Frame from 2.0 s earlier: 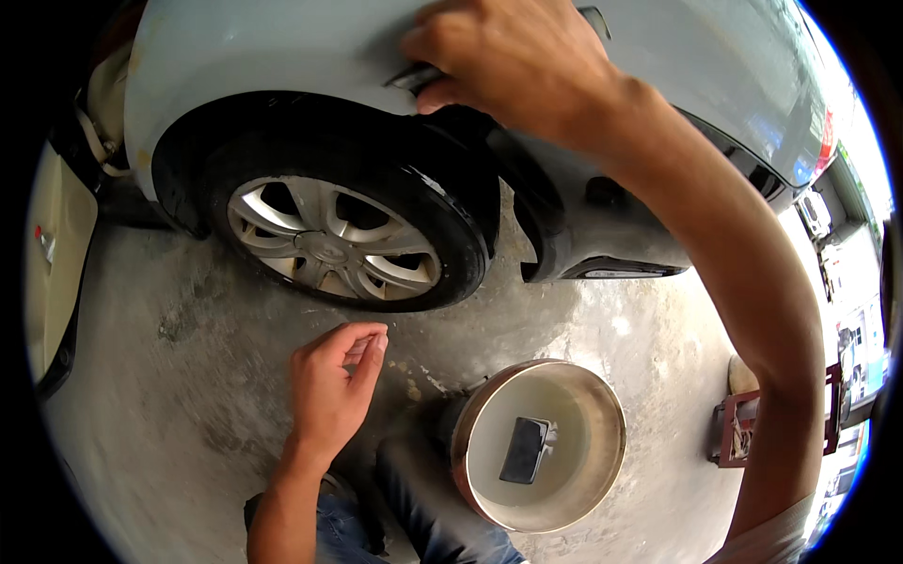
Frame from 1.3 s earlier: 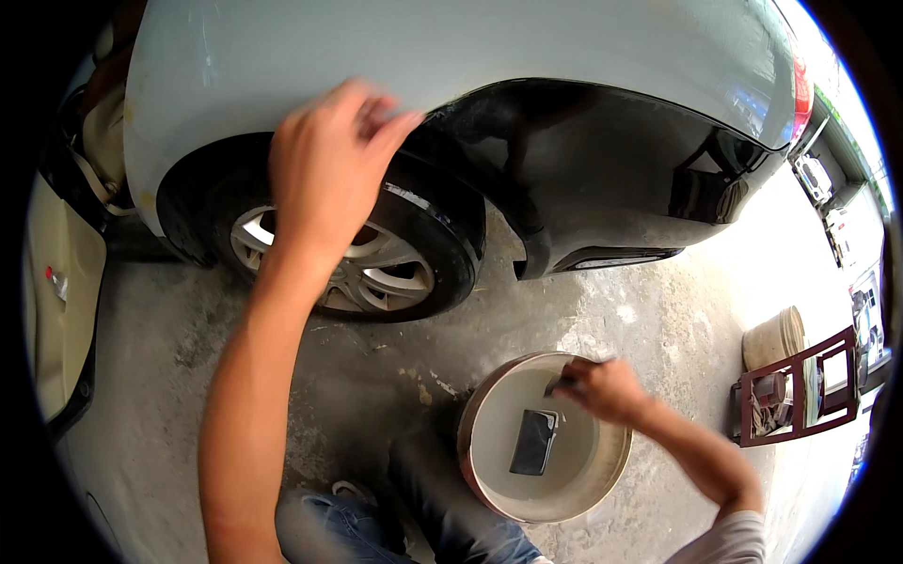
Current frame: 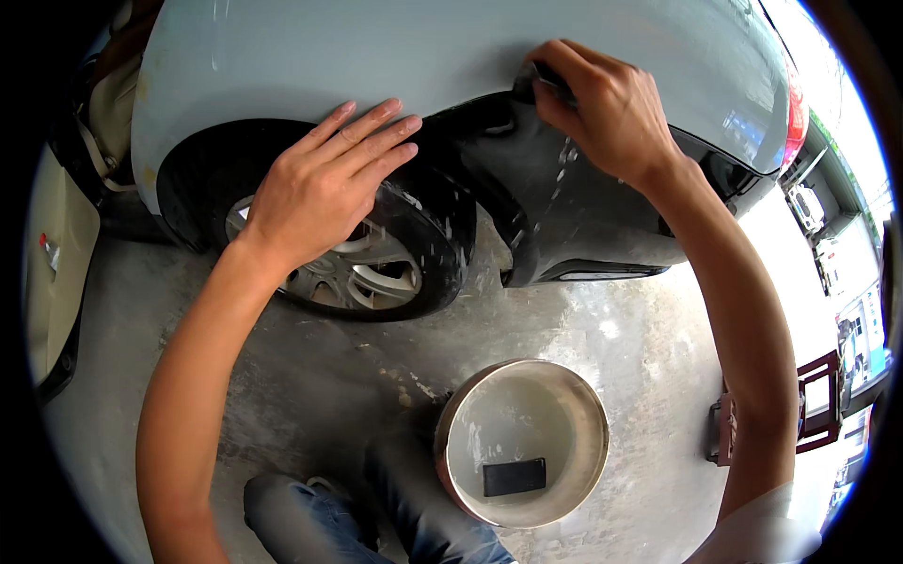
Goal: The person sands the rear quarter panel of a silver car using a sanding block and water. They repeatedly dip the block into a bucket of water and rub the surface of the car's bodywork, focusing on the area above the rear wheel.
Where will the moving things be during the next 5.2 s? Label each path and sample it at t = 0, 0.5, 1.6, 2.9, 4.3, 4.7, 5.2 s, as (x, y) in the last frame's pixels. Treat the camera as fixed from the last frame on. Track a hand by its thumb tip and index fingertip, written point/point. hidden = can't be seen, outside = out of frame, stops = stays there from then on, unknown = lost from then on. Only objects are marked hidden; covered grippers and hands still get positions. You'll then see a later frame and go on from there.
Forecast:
black sandpaper sheet: (545, 82) (510, 79) (513, 87) (493, 85) (495, 78) (474, 74) (471, 83)
left hand: (366, 170)/(407, 143) (366, 166)/(403, 146) (370, 170)/(408, 148) (335, 158)/(375, 141) (330, 158)/(368, 141) stops
right hand: (539, 94)/(541, 70) (499, 88)/(491, 62) (498, 89)/(502, 72) (491, 97)/(484, 78) (498, 91)/(498, 75) (488, 90)/(486, 71) (503, 88)/(502, 74)

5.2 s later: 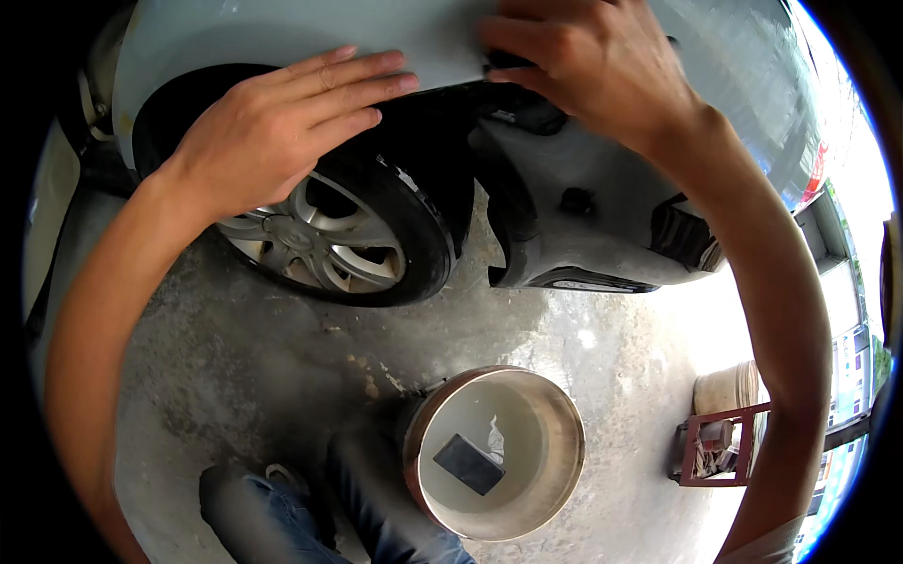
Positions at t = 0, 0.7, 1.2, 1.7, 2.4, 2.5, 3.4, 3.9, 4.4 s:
black sandpaper sheet: (508, 59) (471, 453) (555, 353) (672, 131) (644, 120) (634, 119) (785, 243) (747, 260) (759, 239)
left hand: (321, 120)/(373, 106) (385, 154)/(464, 99) (374, 172)/(444, 112) (413, 135)/(494, 96) (395, 139)/(485, 100) (389, 139)/(477, 98) (363, 125)/(448, 90) (476, 7)/outside outside
right hand: (544, 72)/(547, 57) (480, 455)/(491, 439) (528, 359)/(544, 340) (653, 132)/(682, 118) (639, 108)/(640, 95) (629, 105)/(633, 94) (768, 229)/(779, 235) (763, 231)/(756, 235) (770, 215)/(769, 222)

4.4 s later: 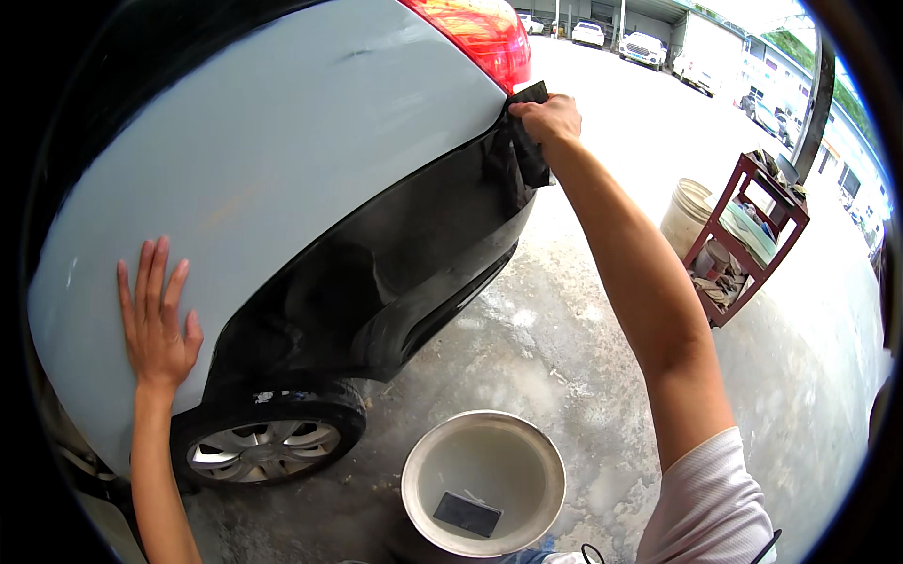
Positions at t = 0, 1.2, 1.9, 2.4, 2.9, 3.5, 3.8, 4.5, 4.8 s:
black sandpaper sheet: (529, 137) (477, 181) (345, 267) (277, 323) (394, 433) (497, 466) (496, 455) (270, 360) (215, 358)
left hand: (172, 312)/(180, 260) (179, 307)/(184, 259) (189, 301)/(192, 253) (165, 322)/(173, 282) (169, 325)/(171, 280) (218, 372)/(179, 330) (243, 409)/(202, 374) (349, 517)/(322, 500) (348, 527)/(322, 509)
right hand: (514, 109)/(526, 111) (476, 140)/(476, 144) (349, 225)/(359, 244) (281, 282)/(287, 292) (375, 413)/(373, 416) (490, 456)/(491, 453) (500, 437)/(483, 430) (271, 368)/(257, 353) (225, 344)/(172, 325)

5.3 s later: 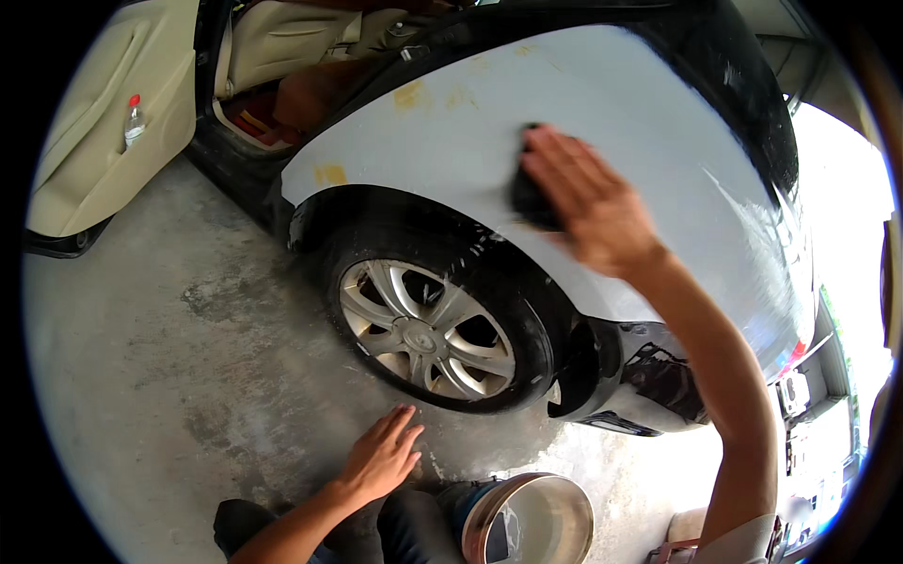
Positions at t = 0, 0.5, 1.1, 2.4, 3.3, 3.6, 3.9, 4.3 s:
black sandpaper sheet: (536, 190) (544, 178) (509, 122) (557, 148) (534, 131) (493, 133) (455, 130) (475, 142)
left hand: (414, 455)/(412, 426) (398, 438)/(396, 412) (396, 431)/(393, 404) (375, 426)/(374, 402) (396, 210)/(388, 115) (385, 190)/(387, 121) (392, 191)/(385, 126) (382, 184)/(392, 127)
right hand: (549, 223)/(533, 150) (539, 208)/(531, 133) (523, 155)/(523, 69) (546, 174)/(548, 96) (520, 166)/(549, 99) (475, 175)/(490, 106) (459, 163)/(463, 100) (498, 164)/(500, 100)

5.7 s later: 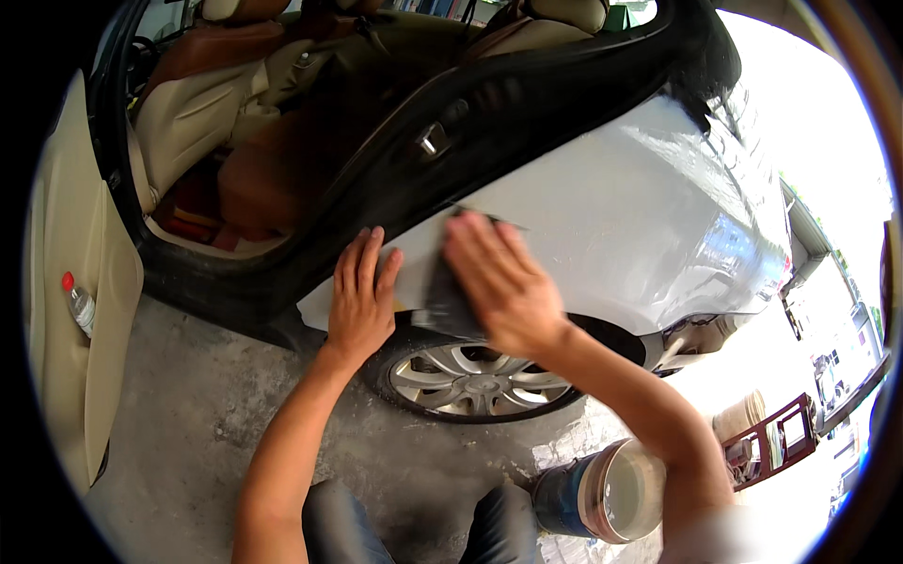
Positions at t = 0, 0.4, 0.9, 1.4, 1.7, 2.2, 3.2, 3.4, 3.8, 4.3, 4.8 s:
black sandpaper sheet: (451, 282) (437, 282) (475, 270) (539, 262) (475, 260) (475, 237) (535, 196) (486, 222) (549, 199) (599, 241) (530, 210)
left hand: (382, 285)/(397, 247) (379, 290)/(392, 248) (371, 289)/(389, 249) (373, 298)/(366, 242) (372, 301)/(368, 245) (372, 296)/(370, 244) (366, 298)/(363, 247) (362, 301)/(358, 249) (359, 303)/(351, 248) stops
right hand: (480, 299)/(454, 237) (474, 303)/(442, 245) (504, 294)/(482, 230) (531, 285)/(508, 224) (496, 280)/(460, 222) (479, 274)/(461, 203) (537, 238)/(512, 173) (521, 247)/(493, 182) (564, 237)/(554, 154) (595, 260)/(590, 189) (544, 238)/(545, 158)

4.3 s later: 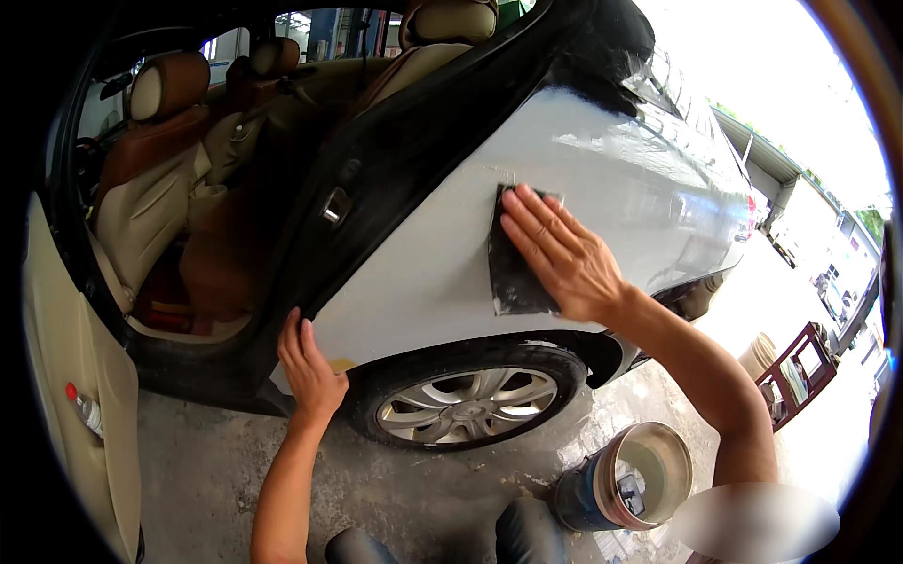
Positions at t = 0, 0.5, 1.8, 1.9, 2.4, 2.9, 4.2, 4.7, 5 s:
black sandpaper sheet: (519, 257) (442, 246) (481, 332) (539, 319) (468, 329) (424, 341) (323, 359) (325, 356) (571, 330)
left hand: (329, 364)/(301, 317) (328, 363)/(300, 317) (322, 363)/(290, 314) (333, 356)/(300, 308) (317, 368)/(280, 328) (316, 371)/(284, 328) (322, 358)/(286, 326) (319, 361)/(276, 333) (301, 367)/(265, 332)
right hand: (522, 276)/(495, 209) (467, 268)/(442, 192) (503, 333)/(475, 295) (542, 323)/(521, 281) (477, 336)/(440, 292) (435, 347)/(393, 302) (355, 361)/(312, 327) (366, 363)/(327, 321) (564, 333)/(571, 287)

